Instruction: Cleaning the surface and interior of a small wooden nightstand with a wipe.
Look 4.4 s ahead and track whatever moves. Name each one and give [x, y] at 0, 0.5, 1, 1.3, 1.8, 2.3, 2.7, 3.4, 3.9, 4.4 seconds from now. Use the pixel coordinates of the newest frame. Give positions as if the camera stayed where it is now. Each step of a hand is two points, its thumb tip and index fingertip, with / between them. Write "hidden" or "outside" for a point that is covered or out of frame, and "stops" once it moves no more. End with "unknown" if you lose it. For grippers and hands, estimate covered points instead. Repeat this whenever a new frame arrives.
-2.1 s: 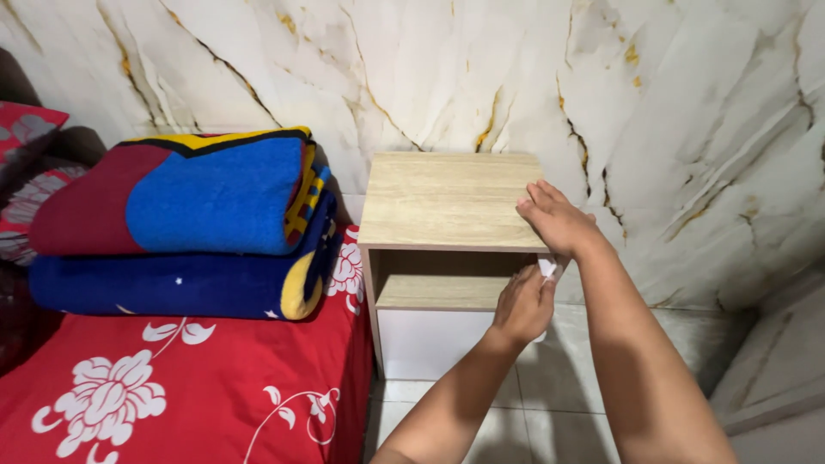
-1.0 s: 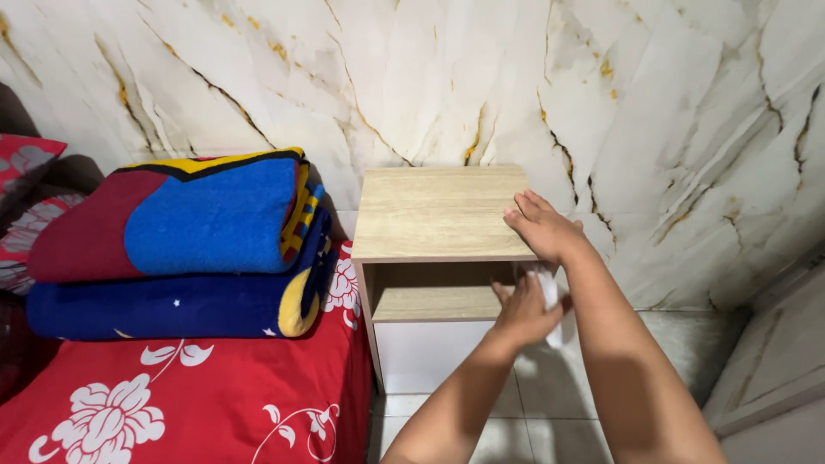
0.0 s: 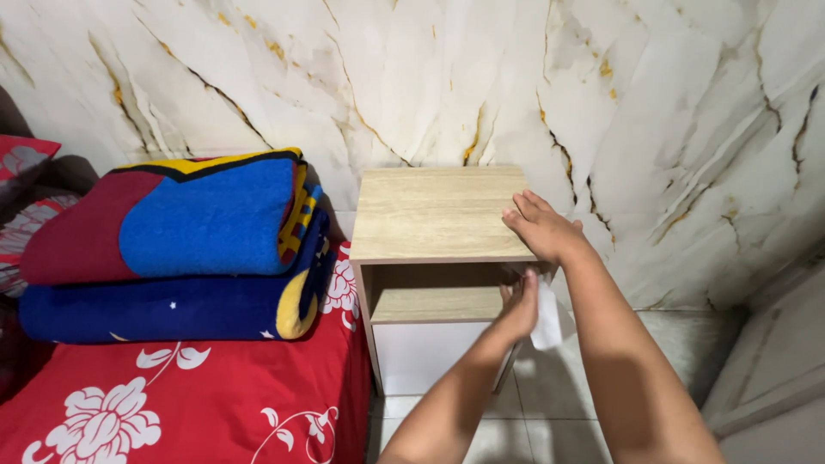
white wipe: [545, 313] [533, 312] [509, 303] [504, 305] [505, 305] [505, 305] [509, 305] [535, 306] [530, 293] [529, 298]
left hand: [532, 276]/[532, 268] [523, 281]/[525, 268] [504, 261]/[509, 277] [505, 275]/[506, 275] [522, 277]/[518, 272] [508, 269]/[510, 272] [506, 265]/[511, 270] [539, 257]/[540, 246] [570, 244]/[556, 215] [522, 217]/[532, 200]
right hand: [505, 213]/[520, 194] [541, 192]/[526, 194] [582, 284]/[540, 257] [572, 275]/[532, 261] [540, 261]/[554, 242] [551, 260]/[553, 247] [547, 254]/[551, 243] [506, 220]/[522, 194] [509, 214]/[522, 191] [508, 212]/[523, 190]

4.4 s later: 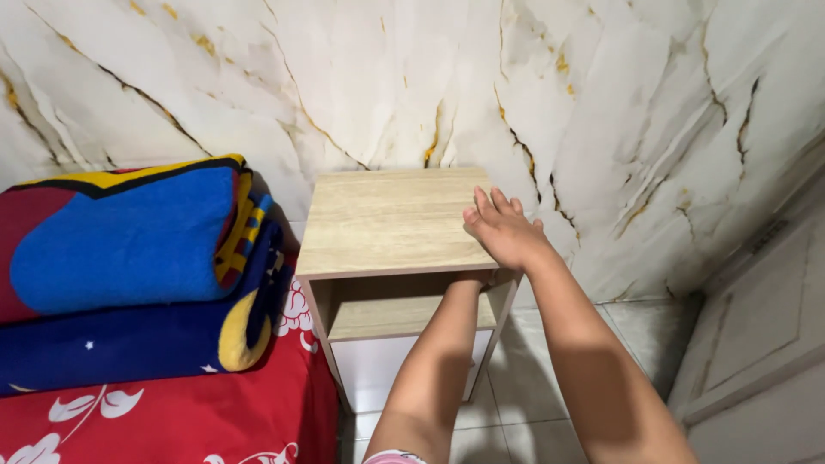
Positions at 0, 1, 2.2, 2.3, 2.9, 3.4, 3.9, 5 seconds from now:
white wipe: [491, 299] [489, 311] hidden hidden hidden [388, 314] [390, 286] [368, 331]
left hand: [481, 215]/[490, 197] [498, 262]/[485, 235] unknown

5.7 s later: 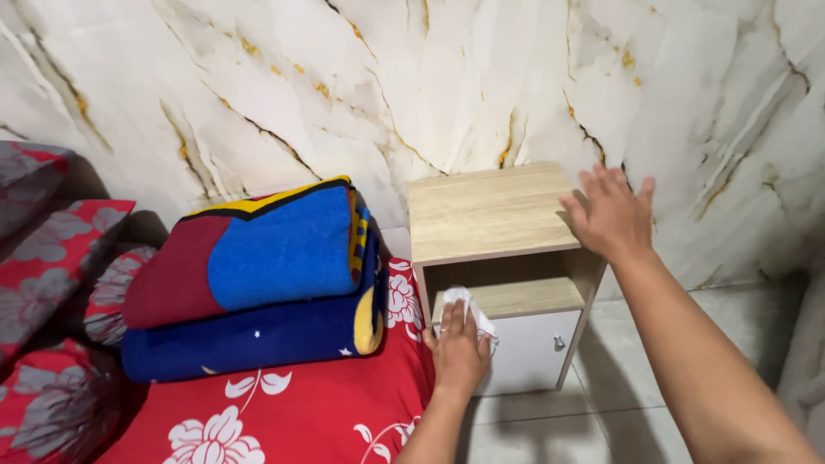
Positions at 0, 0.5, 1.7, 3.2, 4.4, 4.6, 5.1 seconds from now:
white wipe: [469, 313] [471, 320] hidden [606, 284] [605, 277] [625, 263] [627, 269]
small wooden nightstand: [499, 268] [499, 268] [491, 275] [526, 300] stops
left hand: [485, 338]/[467, 311] [465, 342]/[469, 307] [435, 312]/[404, 283] [595, 253]/[568, 226] [604, 257]/[575, 226] stops
right hand: [565, 200]/[586, 173] [483, 333]/[482, 312] [574, 262]/[578, 254] [620, 344]/[615, 282] [628, 273]/[585, 260] [630, 279]/[590, 265] [636, 279]/[599, 262]

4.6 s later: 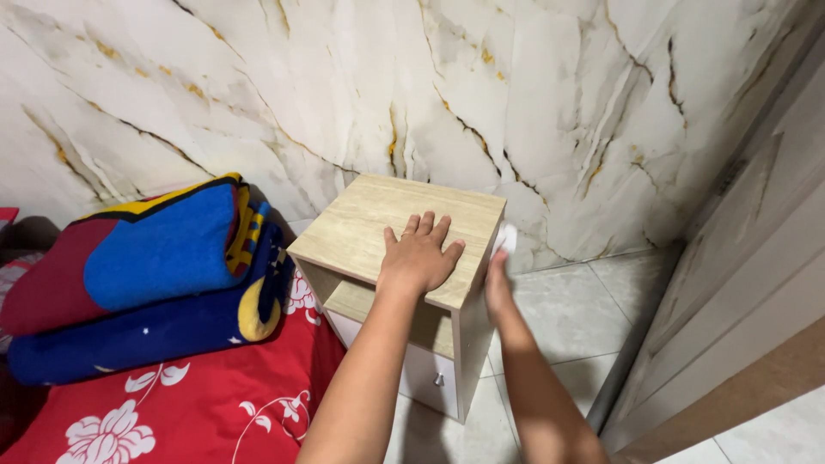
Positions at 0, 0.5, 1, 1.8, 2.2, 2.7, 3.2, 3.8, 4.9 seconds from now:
white wipe: [505, 242] [505, 248] [503, 252] [503, 272] [511, 256] [508, 242] [501, 264] [495, 274] [493, 279]
left hand: [461, 243]/[445, 215] [462, 243]/[448, 216] [463, 242]/[448, 213] [466, 241]/[450, 214] [467, 240]/[450, 213] [466, 240]/[449, 212] [466, 239]/[449, 211] [466, 235]/[449, 209] [466, 226]/[447, 204]
right hand: [504, 257]/[482, 245] [506, 257]/[487, 243] [505, 251]/[495, 239] [506, 269]/[484, 261] [506, 268]/[492, 255] [510, 268]/[499, 248] [499, 295]/[493, 273] [492, 312]/[488, 279] [495, 314]/[485, 289]

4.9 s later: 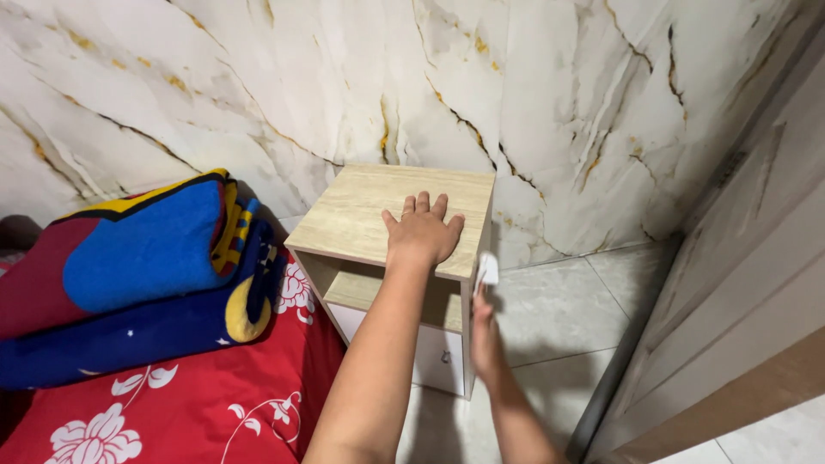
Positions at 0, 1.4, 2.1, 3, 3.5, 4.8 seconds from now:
white wipe: [487, 271] [494, 241] [493, 243] [503, 203] [500, 229] [498, 250]
right hand: [489, 306]/[479, 281] [508, 268]/[477, 243] [515, 269]/[481, 246] [517, 206]/[480, 208] [505, 237]/[475, 235] [507, 263]/[473, 258]

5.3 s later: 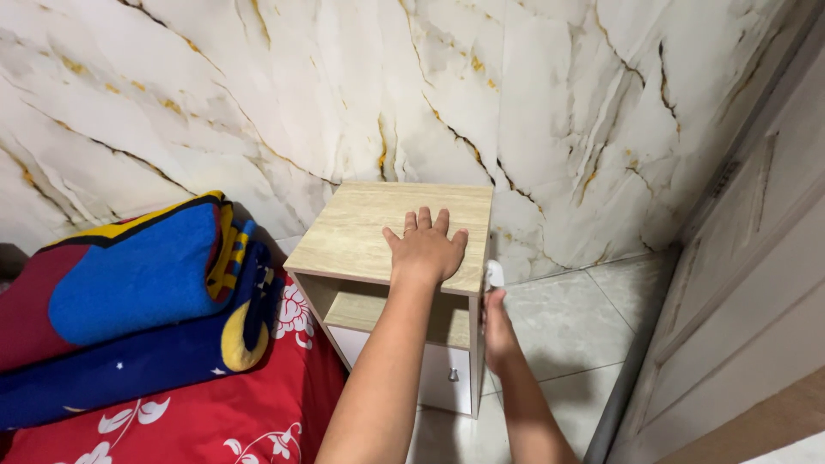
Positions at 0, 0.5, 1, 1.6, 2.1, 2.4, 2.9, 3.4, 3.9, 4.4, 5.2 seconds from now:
white wipe: [494, 276] [491, 280] [493, 270] [489, 303] [490, 322] [491, 324] [490, 323] [493, 308] [493, 277] [496, 259] [495, 305]
right hand: [502, 291]/[469, 287] [514, 319]/[477, 297] [498, 305]/[470, 291] [482, 336]/[472, 338] [497, 338]/[479, 327] [499, 336]/[474, 327] [503, 341]/[478, 336] [502, 327]/[484, 318] [510, 302]/[479, 284] [509, 279]/[481, 264] [501, 315]/[480, 307]

